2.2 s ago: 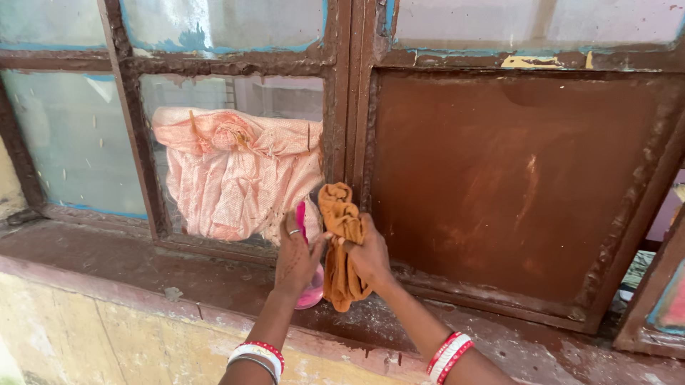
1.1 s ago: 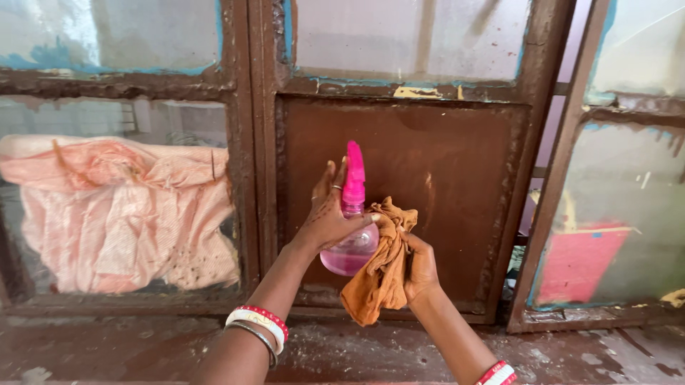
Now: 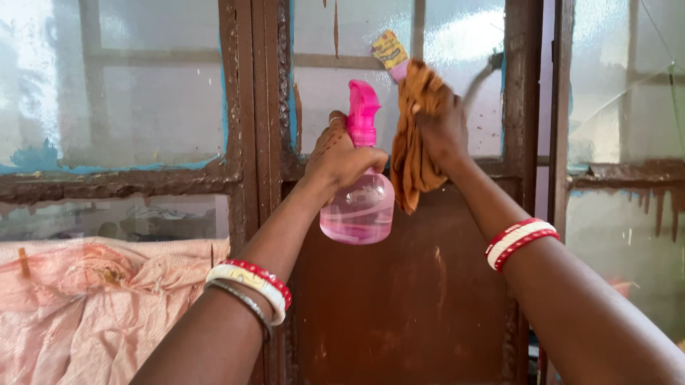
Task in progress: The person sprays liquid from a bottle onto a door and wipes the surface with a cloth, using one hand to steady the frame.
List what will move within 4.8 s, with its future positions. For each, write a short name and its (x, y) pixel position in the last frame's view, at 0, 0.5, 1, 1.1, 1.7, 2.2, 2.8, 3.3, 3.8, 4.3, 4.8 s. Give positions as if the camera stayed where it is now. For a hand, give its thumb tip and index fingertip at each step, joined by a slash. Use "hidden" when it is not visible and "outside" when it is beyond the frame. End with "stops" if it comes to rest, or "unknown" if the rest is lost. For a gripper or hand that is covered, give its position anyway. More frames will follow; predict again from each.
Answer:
pink spray bottle: (359, 179) (384, 165) (429, 160) (427, 158) (391, 159) (436, 168) (451, 197) (423, 215) (386, 222) (334, 227) (404, 243)
orange cloth: (417, 130) (428, 127) (486, 120) (494, 117) (505, 123) (509, 126) (511, 131) (511, 133) (511, 141) (474, 147) (481, 166)
left hand: (375, 166)/(351, 134) (403, 145)/(376, 120) (450, 142)/(418, 117) (446, 143)/(417, 119) (407, 141)/(379, 120) (456, 151)/(432, 130) (472, 186)/(454, 173) (443, 196)/(412, 179) (401, 202)/(356, 180) (348, 205)/(320, 196) (422, 226)/(392, 201)
right hand: (418, 113)/(438, 84) (406, 137)/(417, 103) (476, 118)/(493, 82) (490, 119)/(498, 86) (493, 124)/(495, 84) (500, 131)/(501, 91) (502, 132)/(504, 94) (500, 137)/(505, 98) (493, 140)/(505, 104) (456, 145)/(467, 110) (475, 166)/(460, 132)

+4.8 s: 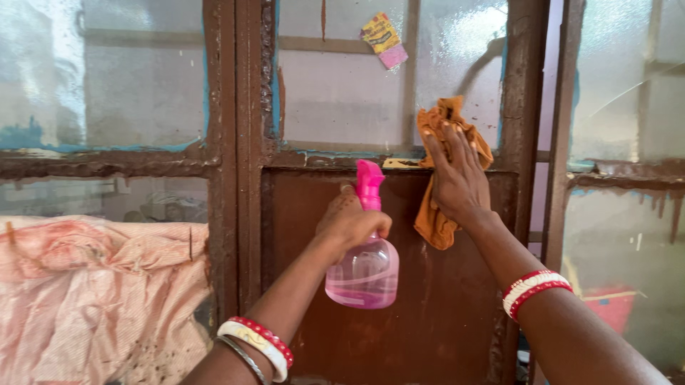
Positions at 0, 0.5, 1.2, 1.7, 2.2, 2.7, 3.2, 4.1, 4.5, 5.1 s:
pink spray bottle: (364, 246) (422, 246) (454, 195) (453, 182) (408, 184) (351, 215) (329, 251) (336, 286) (338, 301) (404, 305)
orange cloth: (449, 169) (490, 178) (498, 164) (498, 161) (484, 161) (462, 143) (443, 159) (400, 240) (419, 238) (468, 260)
left hand: (380, 230)/(357, 202) (439, 232)/(418, 208) (476, 182)/(447, 151) (471, 167)/(441, 139) (423, 171)/(381, 130) (366, 202)/(336, 170) (342, 237)/(304, 198) (347, 274)/(318, 236) (347, 287)/(304, 245) (416, 293)/(394, 261)
right hand: (444, 169)/(429, 134) (489, 181)/(476, 144) (473, 172)/(495, 125) (477, 161)/(502, 117) (469, 153)/(491, 113) (438, 140)/(454, 102) (424, 166)/(422, 129) (395, 234)/(383, 208) (421, 238)/(406, 206) (471, 261)/(467, 228)

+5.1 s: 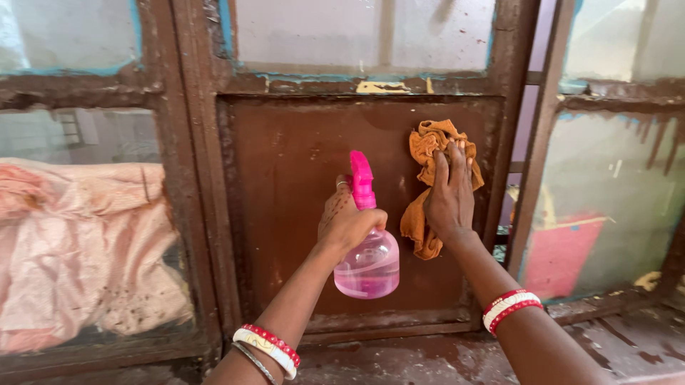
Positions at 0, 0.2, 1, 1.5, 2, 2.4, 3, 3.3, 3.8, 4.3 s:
pink spray bottle: (366, 235) (399, 236) (413, 247) (385, 271) (315, 281) (257, 293) (236, 316) (252, 319) (331, 305) (393, 302)
orange cloth: (439, 184) (456, 200) (442, 202) (457, 206) (382, 212) (373, 205) (291, 209) (301, 239) (417, 231) (452, 233)
left hand: (378, 224)/(357, 189) (412, 224)/(393, 190) (426, 236)/(407, 209) (399, 260)/(382, 231) (330, 268)/(309, 232) (272, 276)/(255, 244) (253, 300)/(241, 271) (270, 302)/(259, 275) (346, 293)/(332, 259) (408, 291)/(397, 268)
right hand: (442, 184)/(440, 150) (458, 199)/(458, 169) (425, 213)/(434, 180) (449, 209)/(458, 177) (370, 217)/(371, 187) (375, 207)/(369, 178) (286, 215)/(270, 187) (298, 247)/(272, 229) (425, 233)/(417, 207) (456, 237)/(449, 212)

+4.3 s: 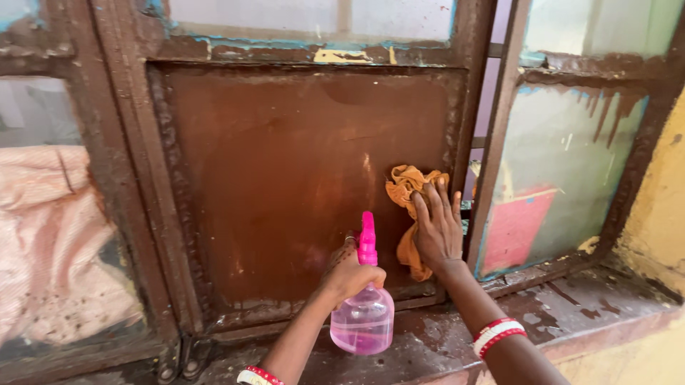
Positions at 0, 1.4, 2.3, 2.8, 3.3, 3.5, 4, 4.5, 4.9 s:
pink spray bottle: (363, 294) (272, 319) outside outside outside outside outside hidden hidden
orange cloth: (421, 216) (329, 228) (200, 339) (134, 380) (156, 350) (172, 301) (240, 66) (305, 43) (409, 23)
left hand: (378, 281)/(366, 256) (290, 301)/(254, 256) (162, 363)/(100, 327) (80, 382)/(19, 349) (95, 329)/(2, 312) (137, 287)/(84, 251) (200, 132)/(163, 32) (253, 67)/outside (241, 16)/outside
right hand: (425, 219)/(417, 194) (316, 240)/(308, 213) (214, 321)/(190, 288) (154, 362)/(108, 330) (180, 322)/(144, 283) (198, 274)/(171, 228) (255, 58)/outside (319, 14)/outside (421, 6)/outside

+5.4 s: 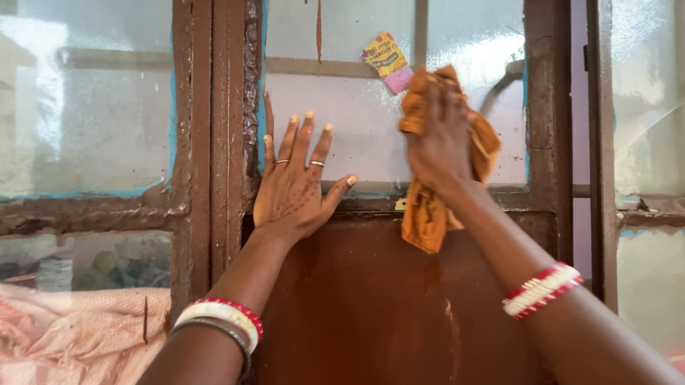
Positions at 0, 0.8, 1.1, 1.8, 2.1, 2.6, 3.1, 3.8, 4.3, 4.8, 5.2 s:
orange cloth: (443, 153) (444, 133) (473, 144) (427, 125) (372, 146) (372, 126) (446, 106) (470, 160) (383, 154) (451, 138) (457, 146)
left hand: (352, 179)/(329, 126) (350, 163)/(316, 121) (354, 146)/(308, 120) (352, 144)/(317, 105) (353, 144)/(316, 97) (358, 152)/(331, 99) (360, 152)/(331, 104) (359, 152)/(328, 104) (350, 143)/(322, 98) (353, 148)/(323, 102) (355, 151)/(326, 105)
right hand: (424, 136)/(439, 88) (427, 115)/(430, 69) (456, 125)/(473, 78) (404, 94)/(425, 52) (347, 142)/(340, 99) (356, 110)/(339, 76) (438, 80)/(452, 39) (463, 130)/(498, 99) (354, 137)/(359, 79) (441, 115)/(437, 73) (424, 106)/(457, 68)

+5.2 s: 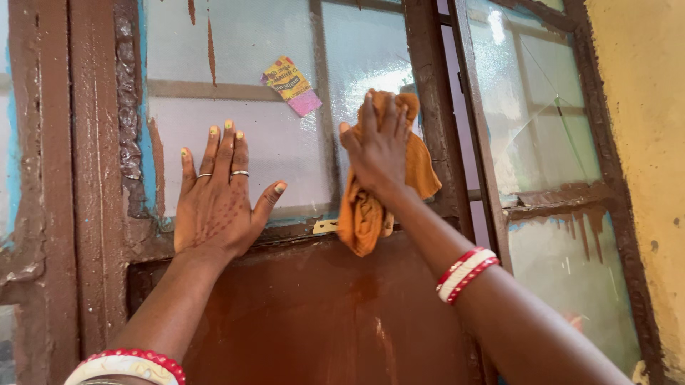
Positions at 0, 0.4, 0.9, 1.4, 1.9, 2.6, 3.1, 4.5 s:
orange cloth: (383, 169) (317, 169) (375, 157) (413, 164) (337, 151) (313, 183) (382, 157) (300, 186)
right hand: (346, 132)/(372, 94) (262, 147)/(282, 96) (343, 119)/(353, 81) (384, 121)/(403, 90) (299, 113)/(318, 76) (266, 158)/(264, 113) (353, 121)/(367, 85) (256, 157)/(271, 113)

